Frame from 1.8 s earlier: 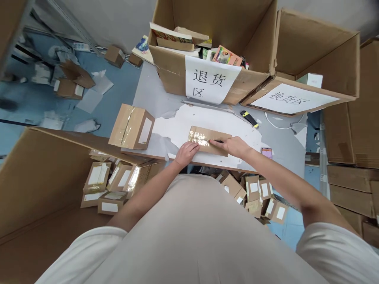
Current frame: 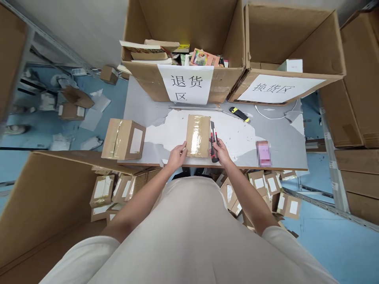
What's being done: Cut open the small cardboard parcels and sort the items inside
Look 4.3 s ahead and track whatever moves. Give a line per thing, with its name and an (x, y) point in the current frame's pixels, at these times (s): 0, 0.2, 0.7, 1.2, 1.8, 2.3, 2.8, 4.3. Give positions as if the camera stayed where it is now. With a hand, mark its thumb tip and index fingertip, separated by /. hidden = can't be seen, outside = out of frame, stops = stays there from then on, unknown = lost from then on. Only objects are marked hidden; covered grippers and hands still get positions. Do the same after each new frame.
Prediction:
red and black utility knife: (214, 143) (215, 144) (215, 158) (221, 130) (224, 143) (229, 148) (228, 140) (224, 152)
left hand: (186, 148)/(187, 141) (187, 151)/(186, 141) (191, 123)/(191, 118) (175, 142)/(173, 142) (194, 144)/(189, 123) (194, 144)/(189, 123) (193, 143)/(190, 128) (189, 148)/(182, 139)
right hand: (210, 143)/(208, 139) (215, 145)/(214, 141) (216, 156)/(214, 156) (221, 127)/(221, 128) (223, 146)/(224, 135) (227, 149)/(223, 139) (230, 149)/(232, 141) (210, 150)/(208, 142)

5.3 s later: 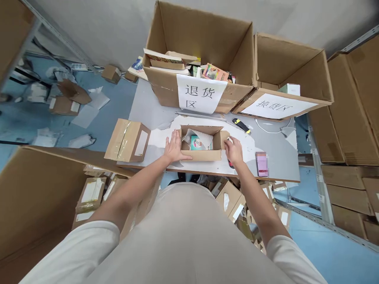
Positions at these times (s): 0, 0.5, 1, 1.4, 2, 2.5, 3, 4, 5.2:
small teal book: (197, 143) (194, 142) (192, 142) (210, 138) (197, 142) (204, 127) (218, 124) (204, 128) (207, 133)
white foam wrapping sheet: (202, 138) (200, 137) (199, 137) (191, 137) (154, 119) (135, 123) (163, 145) (152, 143) (152, 143)
left hand: (191, 158)/(179, 131) (192, 157)/(179, 131) (192, 156)/(179, 132) (193, 153)/(180, 130) (185, 146)/(194, 136) (130, 136)/(116, 119) (161, 158)/(153, 146) (187, 135)/(194, 141) (191, 141)/(196, 145)

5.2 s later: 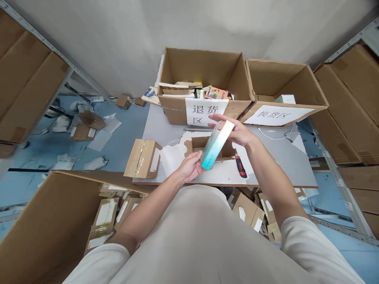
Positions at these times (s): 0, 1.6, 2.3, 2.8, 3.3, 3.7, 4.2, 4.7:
small taped cardboard parcel: (208, 148) (208, 148) (217, 154) (333, 205) outside outside hidden hidden
small teal book: (217, 144) (220, 94) stops
white foam wrapping sheet: (173, 158) (174, 161) (176, 154) (233, 200) (238, 216) (244, 226) stops
left hand: (204, 152)/(209, 155) (182, 172)/(182, 163) (198, 154)/(200, 154) (285, 219)/(288, 185) (302, 248)/(293, 229) (287, 231)/(290, 215) (203, 175)/(192, 164) (127, 176)/(136, 170)
right hand: (221, 134)/(214, 117) (247, 100)/(253, 93) unknown

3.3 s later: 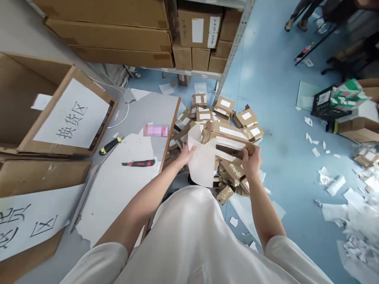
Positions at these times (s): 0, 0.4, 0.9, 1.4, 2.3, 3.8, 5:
small taped cardboard parcel: outside outside outside outside (108, 206) (122, 200) (122, 201)
white foam wrapping sheet: (201, 160) (208, 154) stops
left hand: (197, 147)/(191, 142) (188, 152)/(180, 141) (101, 250)/(82, 265) outside (109, 228)/(92, 234) unknown
right hand: (244, 149)/(250, 146) (237, 163)/(248, 156) (137, 185)/(135, 183) outside (119, 199)/(119, 187) (137, 191)/(130, 186) (133, 188)/(129, 183)

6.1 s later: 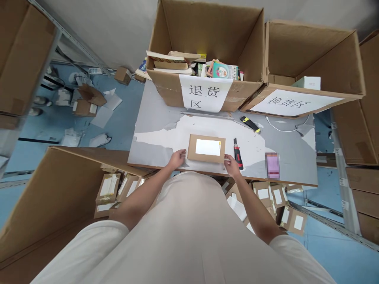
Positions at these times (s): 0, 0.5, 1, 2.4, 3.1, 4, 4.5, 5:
red and black utility knife: (237, 155) (237, 155) (237, 155) (208, 146) (240, 153) (235, 158) (235, 162) (237, 174)
left hand: (187, 156)/(187, 151) (190, 156)/(190, 152) (195, 150)/(189, 149) (196, 158)/(202, 154) (193, 157)/(200, 154) (207, 159)/(206, 137) stops
right hand: (224, 161)/(223, 155) (221, 159)/(221, 155) (223, 147)/(222, 152) (215, 149)/(200, 145) (258, 160)/(238, 151) (237, 163)/(234, 153) (236, 170)/(234, 158) (238, 179)/(238, 167)

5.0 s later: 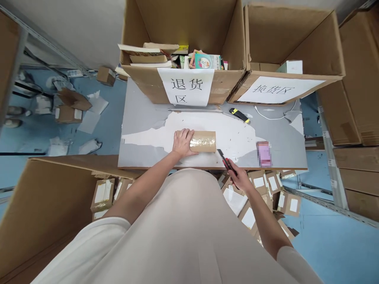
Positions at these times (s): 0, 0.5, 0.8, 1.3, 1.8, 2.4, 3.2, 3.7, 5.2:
small taped cardboard parcel: (199, 141) (198, 139) (198, 140) (196, 137) (193, 136) (196, 135) (197, 135) (197, 136) (198, 145)
red and black utility knife: (228, 165) (212, 138) (215, 145) (217, 155) (223, 131) (224, 143) (231, 145) (226, 145) (231, 148)
left hand: (198, 151)/(193, 130) (186, 148)/(187, 138) (187, 143)/(184, 132) (184, 127)/(185, 123) (183, 143)/(174, 131) (194, 149)/(190, 126) (194, 148)/(190, 125) (194, 148)/(190, 127) (179, 143)/(181, 143)
right hand: (229, 170)/(229, 159) (209, 136)/(211, 137) (213, 145)/(214, 144) (217, 150)/(216, 150) (221, 133)/(221, 130) (223, 146)/(222, 135) (228, 146)/(227, 136) (224, 148)/(222, 137) (215, 142)/(214, 141)

